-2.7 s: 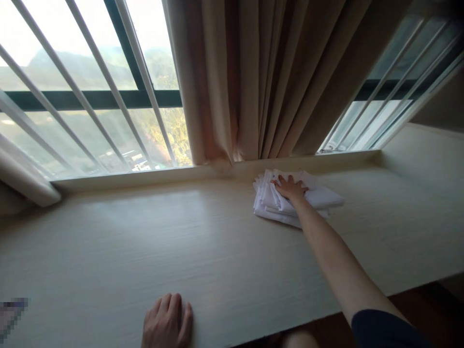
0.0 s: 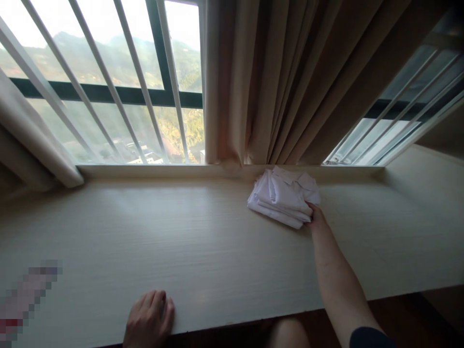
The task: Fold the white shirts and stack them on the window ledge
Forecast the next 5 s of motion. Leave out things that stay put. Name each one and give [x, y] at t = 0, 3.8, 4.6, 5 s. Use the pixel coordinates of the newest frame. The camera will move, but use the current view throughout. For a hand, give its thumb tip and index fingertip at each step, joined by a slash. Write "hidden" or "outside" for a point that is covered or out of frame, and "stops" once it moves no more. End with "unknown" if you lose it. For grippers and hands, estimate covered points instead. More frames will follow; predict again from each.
stack of folded white shirts: [281, 203] [27, 235] [15, 242] [15, 242]
white collared long-sleeve shirt: hidden [99, 200] [92, 206] [117, 172]
left hand: [169, 299]/[167, 303] [113, 291]/[114, 292] [118, 293]/[115, 292] [117, 294]/[114, 294]
right hand: [303, 203]/[301, 201] [114, 209]/[116, 215] [112, 194]/[119, 191] [108, 118]/[116, 121]

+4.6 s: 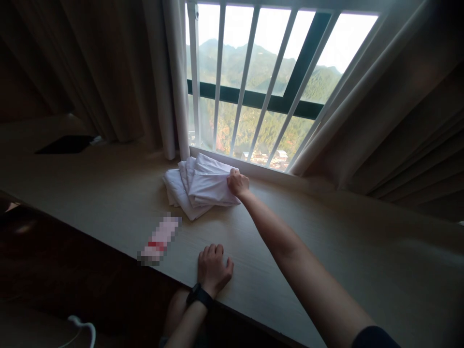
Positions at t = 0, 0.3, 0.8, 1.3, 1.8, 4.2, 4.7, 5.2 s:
white collared long-sleeve shirt: [214, 180] [279, 163] outside outside outside hidden outside hidden
left hand: [227, 258]/[224, 256] [227, 258]/[223, 257] [300, 298]/[277, 252] [379, 230]/[324, 217] outside unknown
right hand: [232, 175]/[232, 174] [315, 119]/[303, 120] unknown

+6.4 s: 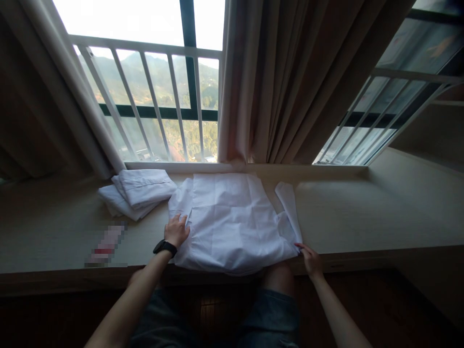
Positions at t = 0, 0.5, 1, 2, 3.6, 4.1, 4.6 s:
right hand: [302, 249]/[294, 244] [297, 251]/[293, 247] [304, 249]/[302, 246] [319, 220]/[316, 220] [395, 227]/[389, 222] [379, 194]/[372, 193] [271, 155]/[268, 160]

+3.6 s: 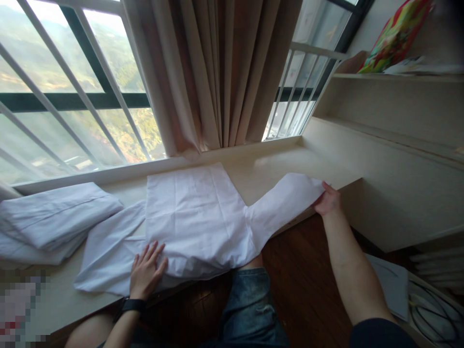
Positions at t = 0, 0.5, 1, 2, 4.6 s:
white collared long-sleeve shirt: [194, 222] [193, 224] [180, 224] [182, 226] [177, 229]
right hand: [321, 185]/[317, 182] [308, 161]/[303, 162] [216, 142]/[215, 148] [170, 188]/[164, 190] unknown

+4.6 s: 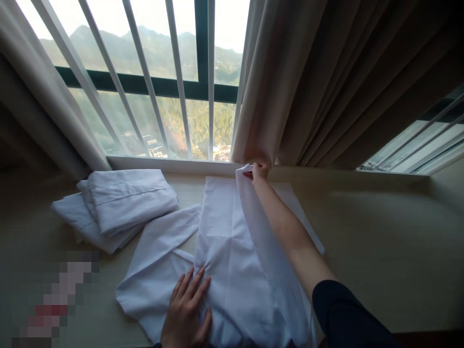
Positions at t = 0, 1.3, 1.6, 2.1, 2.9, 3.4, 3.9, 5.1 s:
white collared long-sleeve shirt: [236, 266] [249, 264] [250, 263] [251, 264] [252, 274] [253, 269] [251, 268] [258, 278]
left hand: [203, 305]/[212, 276] [209, 307]/[213, 281] [209, 307]/[212, 282] [230, 325]/[236, 305] outside outside [273, 305]/[277, 283] [114, 300]/[119, 302]

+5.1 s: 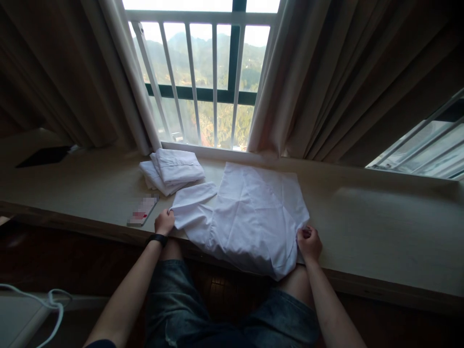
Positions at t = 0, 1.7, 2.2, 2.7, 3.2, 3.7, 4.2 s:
left hand: [172, 211]/[173, 215] [92, 225]/[96, 222] [144, 224]/[142, 228] [135, 235]/[133, 236] [141, 199]/[137, 196] [227, 263]/[228, 241] [206, 258]/[208, 235]
right hand: [300, 230]/[307, 226] [241, 238]/[240, 226] unknown

